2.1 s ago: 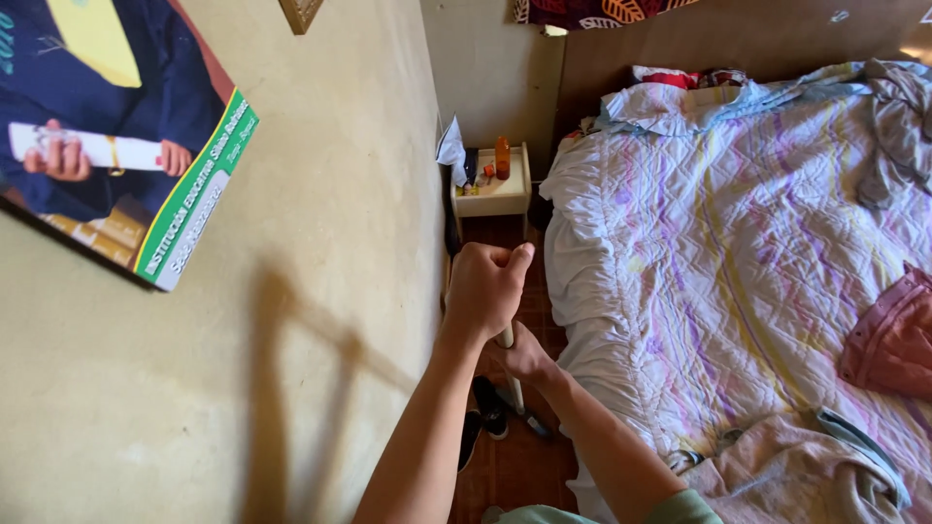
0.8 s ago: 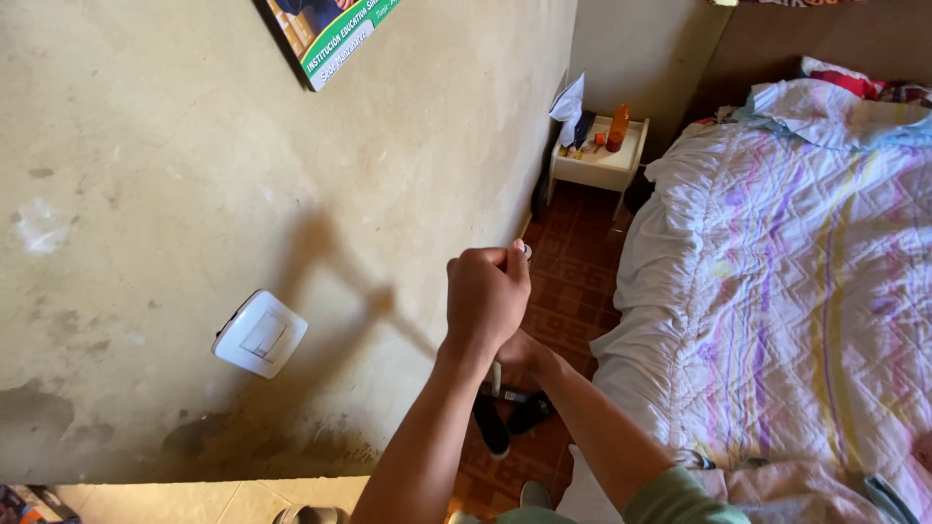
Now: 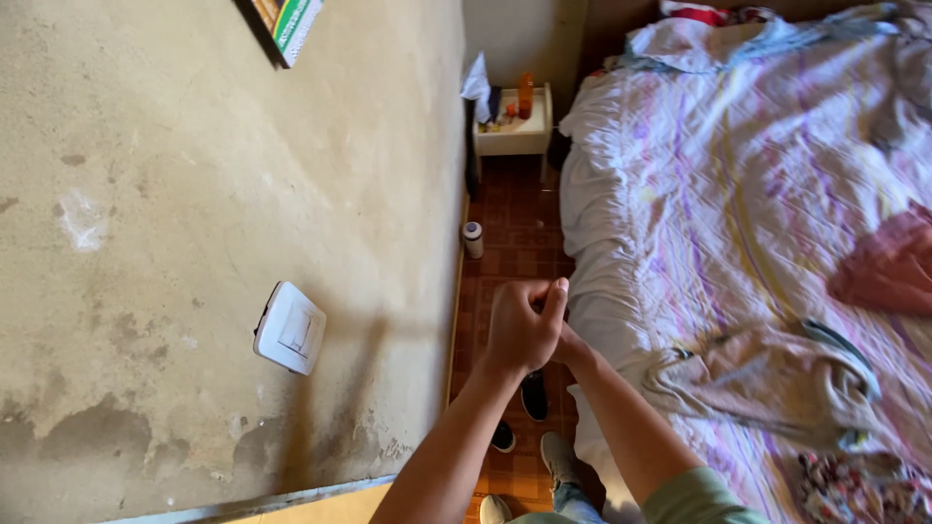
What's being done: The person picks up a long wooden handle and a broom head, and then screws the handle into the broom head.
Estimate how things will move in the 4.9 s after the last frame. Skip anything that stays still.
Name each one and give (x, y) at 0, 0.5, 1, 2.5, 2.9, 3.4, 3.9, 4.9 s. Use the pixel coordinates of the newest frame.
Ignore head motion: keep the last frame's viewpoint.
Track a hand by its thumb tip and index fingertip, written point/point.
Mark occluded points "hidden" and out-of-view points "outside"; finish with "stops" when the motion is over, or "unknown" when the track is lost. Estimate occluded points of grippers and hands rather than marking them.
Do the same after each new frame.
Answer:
wooden-handled broom: (542, 338) (526, 378) (585, 359) (583, 433) (582, 508) outside outside outside
black shoe with white sole: (534, 394) (532, 443) (535, 453) stops
left hand: (562, 279)/(547, 318) (584, 281)/(559, 324) (616, 327)/(595, 358) (622, 407)/(592, 440) (659, 496)/(616, 511) outside outside outside
right hand: (509, 329)/(505, 320) (495, 353)/(494, 338) (559, 342)/(558, 332) (556, 407)/(562, 389) (545, 460)/(554, 438) (559, 479)/(572, 453) outside/(601, 516) outside/(515, 518)

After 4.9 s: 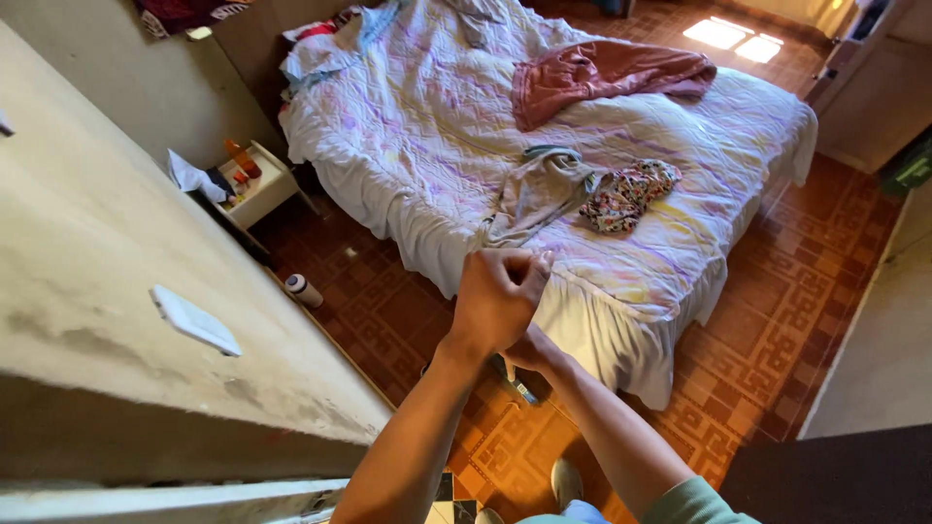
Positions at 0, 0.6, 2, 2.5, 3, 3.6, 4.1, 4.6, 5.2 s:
wooden-handled broom: (508, 357) (468, 356) (438, 373) (458, 377) (471, 381) outside outside (562, 466) outside
black shoe with white sole: (471, 316) (471, 316) (471, 316) (471, 316) (471, 316) outside outside stops
black shoe with white sole: (476, 325) (476, 325) (476, 325) (476, 325) (476, 325) (508, 486) outside stops
left hand: (546, 257)/(525, 287) (477, 283)/(465, 319) (414, 297)/(416, 338) (440, 288)/(436, 325) (490, 368)/(486, 392) (487, 482)/(486, 497) (494, 485)/outside (616, 475)/(591, 501) (635, 520)/outside
right hand: (482, 331)/(477, 308) (439, 321)/(429, 320) (395, 357)/(406, 364) (414, 348)/(421, 349) (468, 375)/(473, 372) (447, 488)/(450, 481) (441, 506)/(446, 495) (535, 438)/(535, 424) (523, 481)/(528, 462)

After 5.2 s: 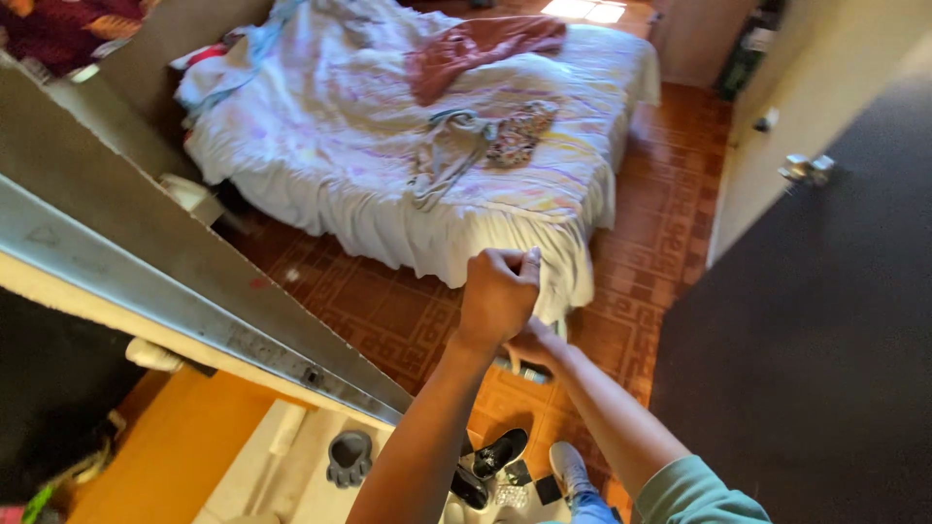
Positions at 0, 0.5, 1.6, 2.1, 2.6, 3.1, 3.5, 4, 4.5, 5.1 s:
wooden-handled broom: (515, 346) (513, 365) (572, 476) (558, 481) outside outside outside outside outside outside
black shoe with white sole: (467, 488) (467, 488) (467, 488) (467, 488) (467, 488) outside outside stops
black shoe with white sole: (499, 453) (499, 453) (499, 453) (499, 453) (499, 453) outside outside stops
grey slide sandal: (454, 515) (454, 515) (454, 515) (454, 515) (454, 515) outside outside stops
silver blister pack: (511, 495) (511, 495) (511, 495) (511, 495) (511, 495) outside outside stops
left hand: (536, 246)/(520, 283) (544, 284)/(522, 321) (646, 411)/(612, 447) (610, 441)/(591, 468) outside outside outside outside outside outside/(393, 513)
right hand: (484, 332)/(484, 320) (492, 340)/(496, 322) (527, 410)/(529, 393) (522, 427)/(521, 411) (482, 509)/(485, 502) outside outside outside (451, 523)/(447, 504) outside

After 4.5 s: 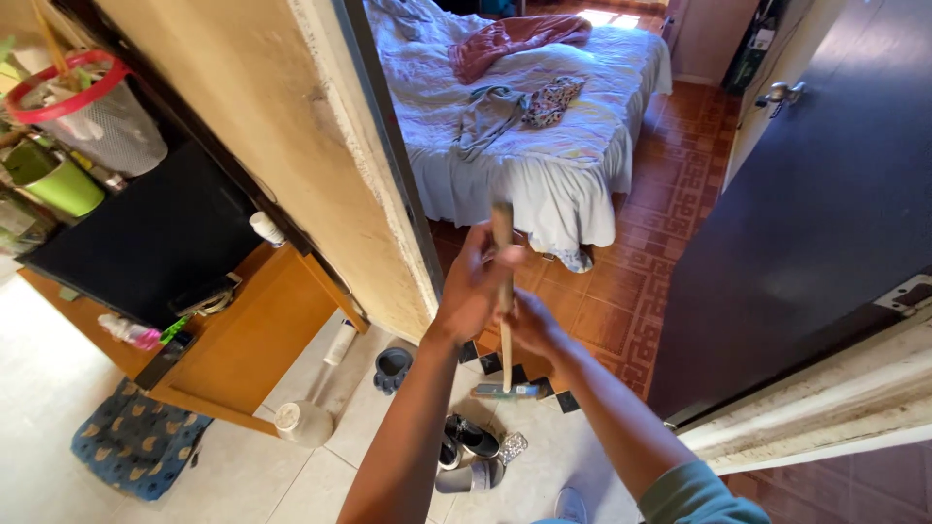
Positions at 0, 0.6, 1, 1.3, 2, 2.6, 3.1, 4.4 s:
wooden-handled broom: (505, 313) (415, 307) (350, 358) (293, 422) outside outside outside hidden
left hand: (511, 248)/(504, 237) (454, 340)/(446, 324) (375, 364)/(367, 366) (326, 414)/(320, 425) outside outside outside unknown
right hand: (493, 312)/(490, 301) (419, 318)/(385, 291) (379, 347)/(360, 336) (360, 414)/(344, 410) outside outside outside outside

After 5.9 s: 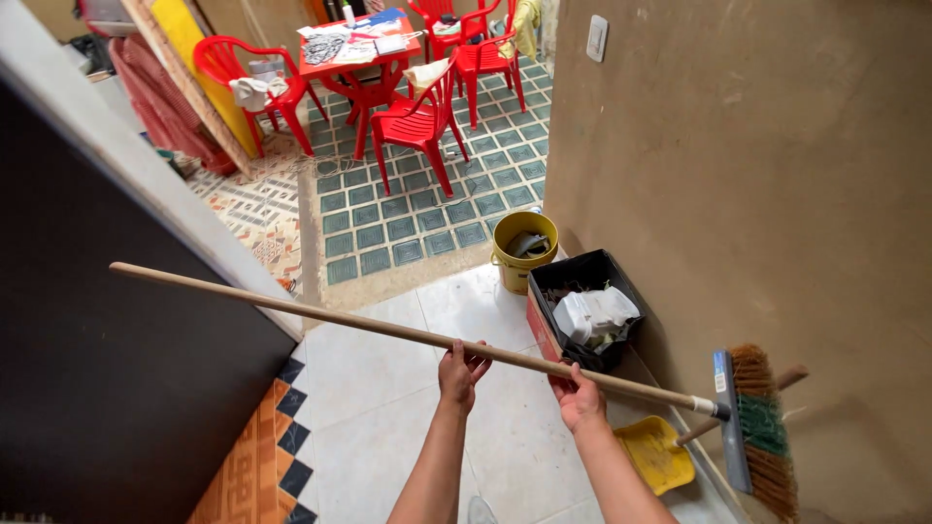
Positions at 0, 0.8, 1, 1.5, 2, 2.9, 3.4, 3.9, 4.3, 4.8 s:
wooden-handled broom: (459, 346) (445, 285) (430, 262) (424, 209) (448, 184) (438, 171) (434, 161) (422, 156) (417, 142) (411, 133)
left hand: (455, 343)/(471, 344) (462, 283)/(476, 288) (455, 268)/(470, 271) (446, 220)/(460, 229) (511, 243)/(515, 243) (514, 230)/(512, 227) (515, 222)/(513, 219) (506, 205)/(503, 203) (500, 191)/(497, 189) (493, 176)/(489, 174)
right hand: (575, 363)/(567, 361) (536, 295)/(534, 297) (515, 282)/(513, 283) (560, 289)/(554, 284) (557, 287)/(550, 282) (536, 254)/(533, 257) (567, 257)/(593, 257) (584, 247)/(587, 245) (604, 247)/(606, 247) (602, 239)/(608, 240)

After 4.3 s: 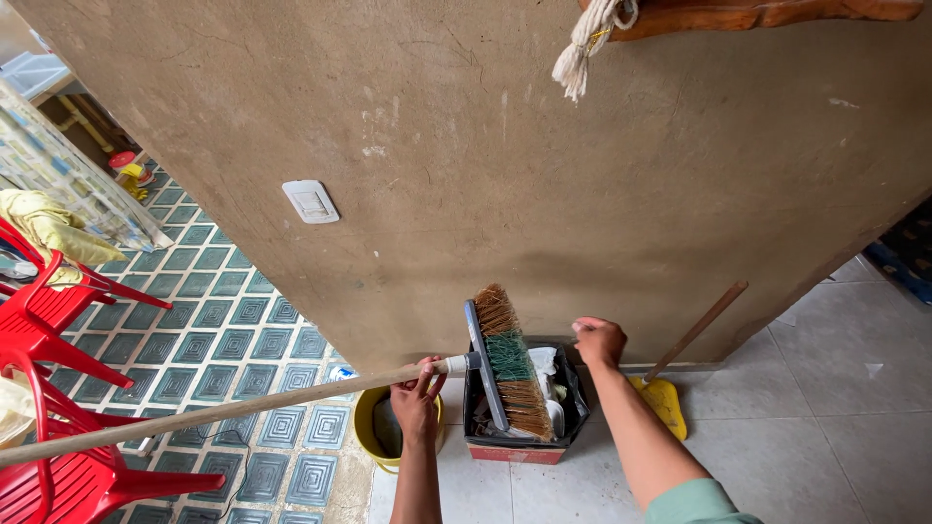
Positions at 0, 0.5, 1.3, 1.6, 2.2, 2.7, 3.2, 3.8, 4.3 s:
wooden-handled broom: (262, 403) (240, 395) (259, 363) (254, 349) (251, 342) (253, 320) (259, 333) (255, 339) (247, 334)
left hand: (427, 366)/(419, 364) (400, 351)/(391, 351) (419, 323)/(413, 322) (418, 316)/(412, 315) (408, 310)/(403, 308) (416, 304)/(410, 302) (407, 305)/(402, 304) stops
right hand: (576, 323)/(576, 321) (562, 312)/(566, 307) (524, 290)/(522, 282) (500, 276)/(517, 245) (517, 278)/(516, 279) (521, 260)/(513, 269) (503, 285)/(532, 311) (544, 280)/(557, 299) (524, 265)/(516, 276)

